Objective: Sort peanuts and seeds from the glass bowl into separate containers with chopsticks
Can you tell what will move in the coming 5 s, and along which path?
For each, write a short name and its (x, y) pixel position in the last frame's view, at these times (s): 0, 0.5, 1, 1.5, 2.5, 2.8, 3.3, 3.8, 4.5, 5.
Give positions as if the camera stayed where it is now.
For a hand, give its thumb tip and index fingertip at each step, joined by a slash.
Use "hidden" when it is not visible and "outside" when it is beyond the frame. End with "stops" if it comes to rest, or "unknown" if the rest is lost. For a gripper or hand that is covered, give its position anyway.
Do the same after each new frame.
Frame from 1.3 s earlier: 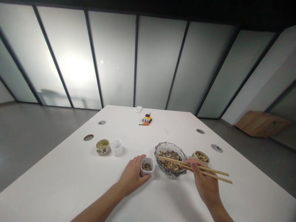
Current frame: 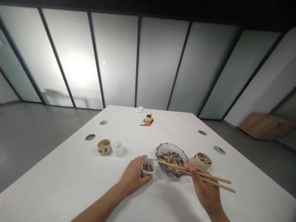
pair of wooden chopsticks: (194, 173) (187, 172) (196, 169) (190, 168) (196, 167) (189, 167) (194, 166) (191, 167) (194, 164) (197, 168)
right hand: (191, 166)/(186, 168) (180, 167)/(177, 169) (190, 164)/(185, 165) (185, 163)/(182, 165) (189, 162)/(185, 163) (181, 163)/(179, 164) (189, 161)/(185, 162) (186, 161)/(182, 163) (192, 159)/(186, 161) (190, 161)/(186, 164)

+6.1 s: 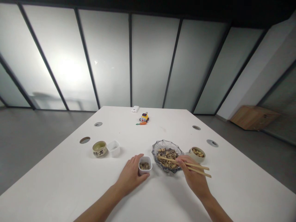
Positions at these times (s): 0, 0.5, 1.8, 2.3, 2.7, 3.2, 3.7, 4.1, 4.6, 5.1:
pair of wooden chopsticks: (185, 164) (185, 164) (192, 162) (187, 165) (192, 163) (188, 164) (185, 165) (185, 166) (189, 163) (189, 164)
right hand: (178, 159)/(176, 163) (178, 160)/(176, 164) (187, 156)/(183, 159) (179, 160)/(177, 164) (186, 157)/(182, 159) (181, 160)/(178, 162) (178, 161)/(175, 164) (178, 160)/(176, 165) (185, 158)/(180, 161) (184, 158)/(180, 163)

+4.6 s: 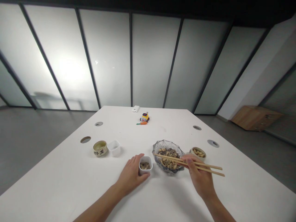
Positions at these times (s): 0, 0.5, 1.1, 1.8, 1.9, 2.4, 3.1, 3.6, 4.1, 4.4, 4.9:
pair of wooden chopsticks: (190, 163) (189, 164) (189, 164) (189, 165) (184, 165) (188, 165) (188, 168) (186, 167) (185, 167) (194, 164) (189, 164)
right hand: (186, 158)/(180, 161) (184, 158)/(181, 163) (183, 158)/(180, 162) (182, 159)/(179, 163) (179, 160)/(177, 165) (181, 159)/(179, 162) (180, 161)/(178, 166) (178, 162)/(177, 166) (177, 162)/(175, 166) (187, 159)/(182, 161) (183, 159)/(180, 162)

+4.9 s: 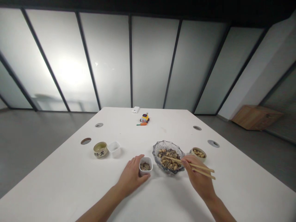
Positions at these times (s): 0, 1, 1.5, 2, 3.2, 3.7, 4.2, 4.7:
pair of wooden chopsticks: (190, 165) (194, 165) (191, 165) (190, 168) (190, 167) (189, 165) (184, 168) (186, 167)
right hand: (183, 160)/(181, 163) (187, 159)/(184, 162) (184, 159)/(182, 162) (187, 161)/(182, 166) (186, 161)/(181, 165) (181, 159)/(179, 162) (176, 163)/(174, 165) (177, 163)/(175, 166)

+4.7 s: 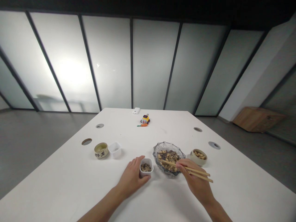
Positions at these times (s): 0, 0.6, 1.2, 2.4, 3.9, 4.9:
pair of wooden chopsticks: (186, 169) (187, 167) (185, 170) (190, 165) (193, 165) (194, 166)
right hand: (177, 164)/(176, 167) (180, 162)/(178, 166) (176, 165)/(175, 169) (185, 161)/(181, 163) (185, 159)/(184, 163) (187, 160)/(186, 164)

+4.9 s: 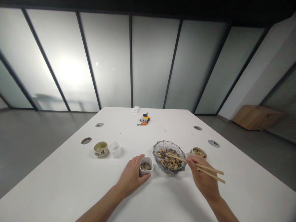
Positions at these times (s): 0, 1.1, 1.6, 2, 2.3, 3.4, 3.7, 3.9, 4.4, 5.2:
pair of wooden chopsticks: (194, 165) (195, 167) (186, 165) (193, 163) (198, 160) (187, 163) (194, 162) (186, 165) (193, 163) (192, 162)
right hand: (187, 159)/(185, 162) (187, 161)/(183, 164) (180, 162)/(178, 163) (186, 158)/(184, 159) (195, 154)/(190, 156) (181, 160)/(178, 161) (187, 158)/(183, 158) (184, 160)/(180, 164) (186, 158)/(184, 160) (185, 158)/(183, 159)

